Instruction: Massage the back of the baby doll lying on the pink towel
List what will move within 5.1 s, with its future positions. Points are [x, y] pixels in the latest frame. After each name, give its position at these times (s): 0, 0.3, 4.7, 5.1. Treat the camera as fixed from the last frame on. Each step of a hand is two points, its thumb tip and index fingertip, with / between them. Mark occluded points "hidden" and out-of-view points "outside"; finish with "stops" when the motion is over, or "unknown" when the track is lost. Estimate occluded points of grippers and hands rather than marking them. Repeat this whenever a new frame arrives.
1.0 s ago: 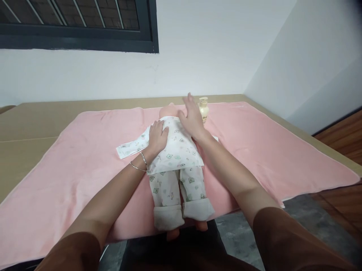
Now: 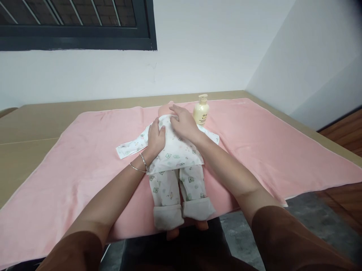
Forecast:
baby doll in white patterned pajamas: [175, 160] [174, 159] [180, 168] [180, 168]
left hand: [163, 126]/[160, 117] [166, 127]/[164, 121] [157, 116]/[166, 98] [142, 112]/[154, 96]
right hand: [171, 120]/[167, 111] [174, 116]/[170, 107] [138, 146]/[137, 88] [137, 250]/[104, 148]

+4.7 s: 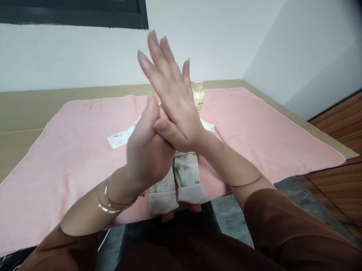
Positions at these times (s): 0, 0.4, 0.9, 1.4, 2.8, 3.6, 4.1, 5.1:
left hand: [147, 97]/[157, 79] [130, 93]/[143, 78] unknown
right hand: [125, 128]/[122, 62] [123, 231]/[84, 129] [107, 199]/[93, 119] [159, 152]/[117, 78] [163, 116]/[164, 108] [162, 119]/[161, 110] [160, 120]/[161, 108] [165, 116]/[166, 115]

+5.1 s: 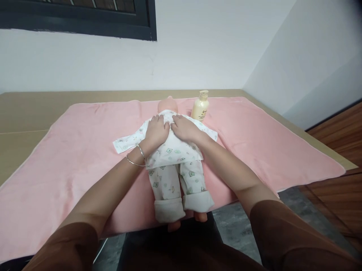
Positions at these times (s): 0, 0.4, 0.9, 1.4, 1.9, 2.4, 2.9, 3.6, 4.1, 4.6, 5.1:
right hand: [172, 123]/[171, 121] [170, 125]/[171, 121] [172, 125]/[173, 123] [173, 119]/[172, 120] [171, 126]/[172, 120] [171, 127]/[172, 122] [170, 126]/[174, 117] [170, 124]/[172, 116] [172, 122]/[175, 115] stops

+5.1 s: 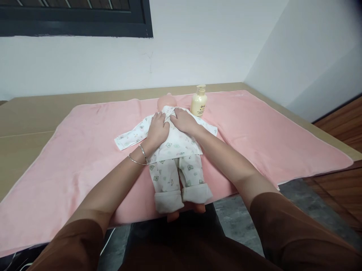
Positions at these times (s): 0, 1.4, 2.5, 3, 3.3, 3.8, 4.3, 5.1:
left hand: [166, 123]/[166, 114] [165, 120]/[164, 114] [161, 118]/[163, 113] [163, 120]/[163, 113] [163, 119]/[162, 113] [162, 118]/[160, 113] [161, 116]/[164, 115] [166, 120]/[166, 114]

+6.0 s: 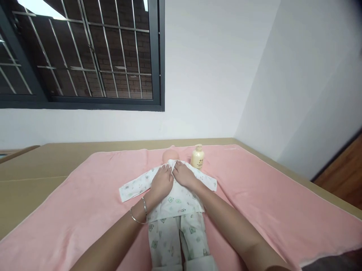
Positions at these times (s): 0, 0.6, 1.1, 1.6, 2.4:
right hand: [174, 169]/[172, 166] [174, 168]/[174, 163] [173, 170]/[173, 163] [173, 172]/[174, 162] [176, 167]/[174, 157]

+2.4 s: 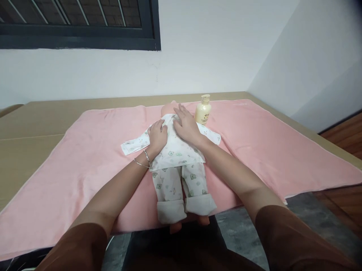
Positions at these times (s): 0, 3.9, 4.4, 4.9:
left hand: [164, 126]/[166, 121] [133, 97]/[182, 94] [148, 96]/[173, 90] [170, 122]/[170, 115]
right hand: [174, 122]/[171, 112] [133, 208]/[114, 161] [176, 109]/[166, 102] [176, 119]/[172, 119]

